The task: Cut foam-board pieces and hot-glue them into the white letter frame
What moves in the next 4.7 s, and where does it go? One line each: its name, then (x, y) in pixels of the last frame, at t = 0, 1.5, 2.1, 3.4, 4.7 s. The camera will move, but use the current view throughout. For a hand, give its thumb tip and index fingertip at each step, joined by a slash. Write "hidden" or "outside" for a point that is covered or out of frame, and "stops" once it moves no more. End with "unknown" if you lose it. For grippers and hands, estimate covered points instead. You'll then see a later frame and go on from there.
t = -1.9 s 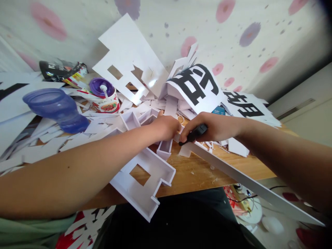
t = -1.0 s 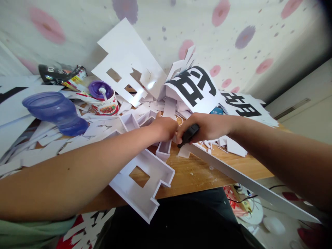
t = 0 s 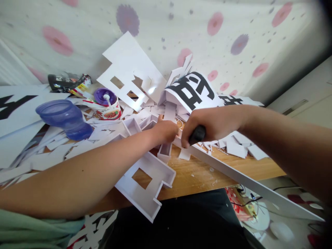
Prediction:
black utility knife: (197, 135) (261, 192) (228, 181) (203, 159) (195, 164)
long white foam-board strip: (241, 179) (288, 131) (277, 129) (221, 118) (217, 107)
left hand: (175, 138)/(174, 141) (222, 130)/(215, 141) (208, 134)/(199, 146) (173, 134)/(170, 143) (158, 130)/(156, 138)
right hand: (201, 136)/(186, 150) (270, 197)/(276, 184) (234, 198)/(256, 200) (216, 181)/(218, 155) (222, 197)/(217, 181)

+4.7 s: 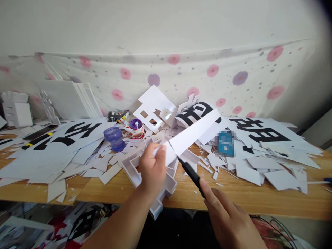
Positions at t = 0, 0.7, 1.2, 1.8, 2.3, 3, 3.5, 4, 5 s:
black utility knife: (195, 178) (214, 158) (260, 145) (255, 142) (261, 150) stops
long white foam-board strip: (194, 133) (207, 174) (252, 156) (253, 158) (257, 152) stops
small white foam-board rectangle: (167, 153) (165, 159) (167, 166) (177, 166) (170, 165) (172, 165) (181, 162) (179, 167) (171, 170)
blue hot glue gun: (329, 181) (329, 181) (329, 181) (329, 181) (329, 181) (329, 181) (320, 182) (308, 184) (218, 186)
left hand: (160, 144)/(160, 150) (172, 159)/(167, 160) (168, 163)/(165, 165) (175, 162)/(171, 164) (167, 161)/(164, 163) (169, 162)/(166, 162) (177, 158)/(174, 159) (177, 165)/(173, 165) (168, 166)/(166, 168)
right hand: (213, 208)/(200, 185) (214, 169)/(215, 167) (254, 155)/(256, 155) (251, 150)/(248, 146) (234, 153)/(228, 148) (268, 146)/(267, 140) unknown

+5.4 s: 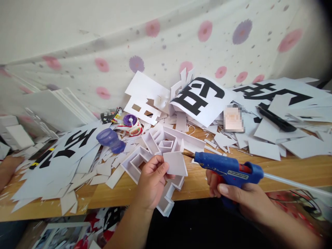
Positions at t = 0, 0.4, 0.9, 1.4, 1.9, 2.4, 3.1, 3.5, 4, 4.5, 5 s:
small white foam-board rectangle: (175, 164) (175, 164) (173, 164) (174, 166) (174, 169) (172, 169) (175, 173) (174, 173) (172, 169) (170, 165) (168, 164)
blue hot glue gun: (229, 170) (230, 170) (228, 173) (229, 174) (229, 175) (228, 179) (227, 174) (224, 176) (225, 177) (226, 179) (226, 180)
right hand: (217, 184)/(215, 193) (217, 184)/(214, 190) (211, 185)/(210, 187) (214, 188)/(212, 192) (216, 191)/(218, 198) (218, 198)/(219, 207) (220, 193)/(212, 199) (222, 200)/(212, 203) (219, 198)/(211, 203) (217, 195)/(214, 204) (216, 196)/(215, 205)

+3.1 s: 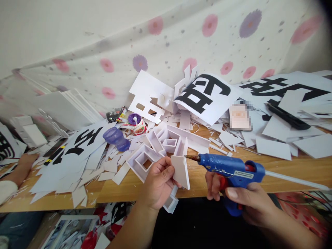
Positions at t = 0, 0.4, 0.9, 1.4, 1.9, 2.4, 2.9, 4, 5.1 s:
small white foam-board rectangle: (180, 171) (178, 170) (177, 167) (175, 163) (173, 161) (171, 160) (169, 159) (176, 138) (173, 144)
blue hot glue gun: (233, 172) (230, 175) (231, 175) (232, 177) (232, 179) (232, 182) (232, 183) (239, 177) (230, 174)
left hand: (176, 166)/(174, 167) (176, 166)/(174, 168) (173, 164)/(171, 166) (171, 162)/(169, 163) (169, 162)/(167, 161) (167, 160)/(165, 159) (166, 160)/(164, 159) (179, 144)/(174, 151) (174, 152)/(170, 159)
right hand: (226, 191)/(217, 197) (228, 198)/(217, 201) (225, 196)/(216, 201) (223, 193)/(220, 203) (221, 195)/(220, 203) (221, 199)/(220, 206) (219, 200)/(216, 203) (220, 182)/(218, 185) (210, 183)/(213, 183)

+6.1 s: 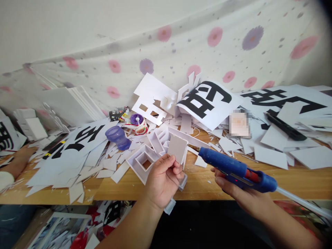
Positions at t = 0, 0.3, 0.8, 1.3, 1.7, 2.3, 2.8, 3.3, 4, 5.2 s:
small white foam-board rectangle: (177, 149) (178, 149) (189, 131) (191, 139) hidden hidden hidden hidden hidden hidden
blue hot glue gun: (238, 172) (239, 170) (263, 161) (265, 165) stops
left hand: (178, 157)/(173, 163) (179, 157)/(173, 164) (184, 136)/(179, 136) (194, 139)/(197, 141) (195, 142)/(196, 144) (194, 143)/(194, 146) stops
right hand: (214, 175)/(221, 184) (216, 176)/(223, 186) (240, 163)/(239, 165) (245, 167)/(243, 173) (245, 168)/(242, 173) (243, 167)/(241, 171) (244, 167)/(241, 172) stops

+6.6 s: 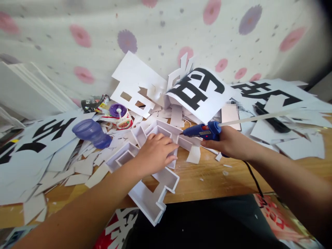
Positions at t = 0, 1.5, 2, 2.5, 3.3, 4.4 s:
small white foam-board rectangle: (173, 147) (173, 148) (174, 147) (174, 146) (182, 167) (182, 168)
blue hot glue gun: (205, 131) (220, 127) outside hidden hidden hidden
white foam-board letter frame: (150, 163) (150, 163) (153, 151) (149, 157) (150, 183) (149, 183)
left hand: (175, 157)/(178, 149) (175, 157)/(179, 149) (173, 148)/(170, 143) (174, 148)/(170, 146) (180, 177)/(183, 164) (183, 179)/(185, 165)
right hand: (200, 141)/(191, 135) (214, 142)/(210, 139) outside unknown

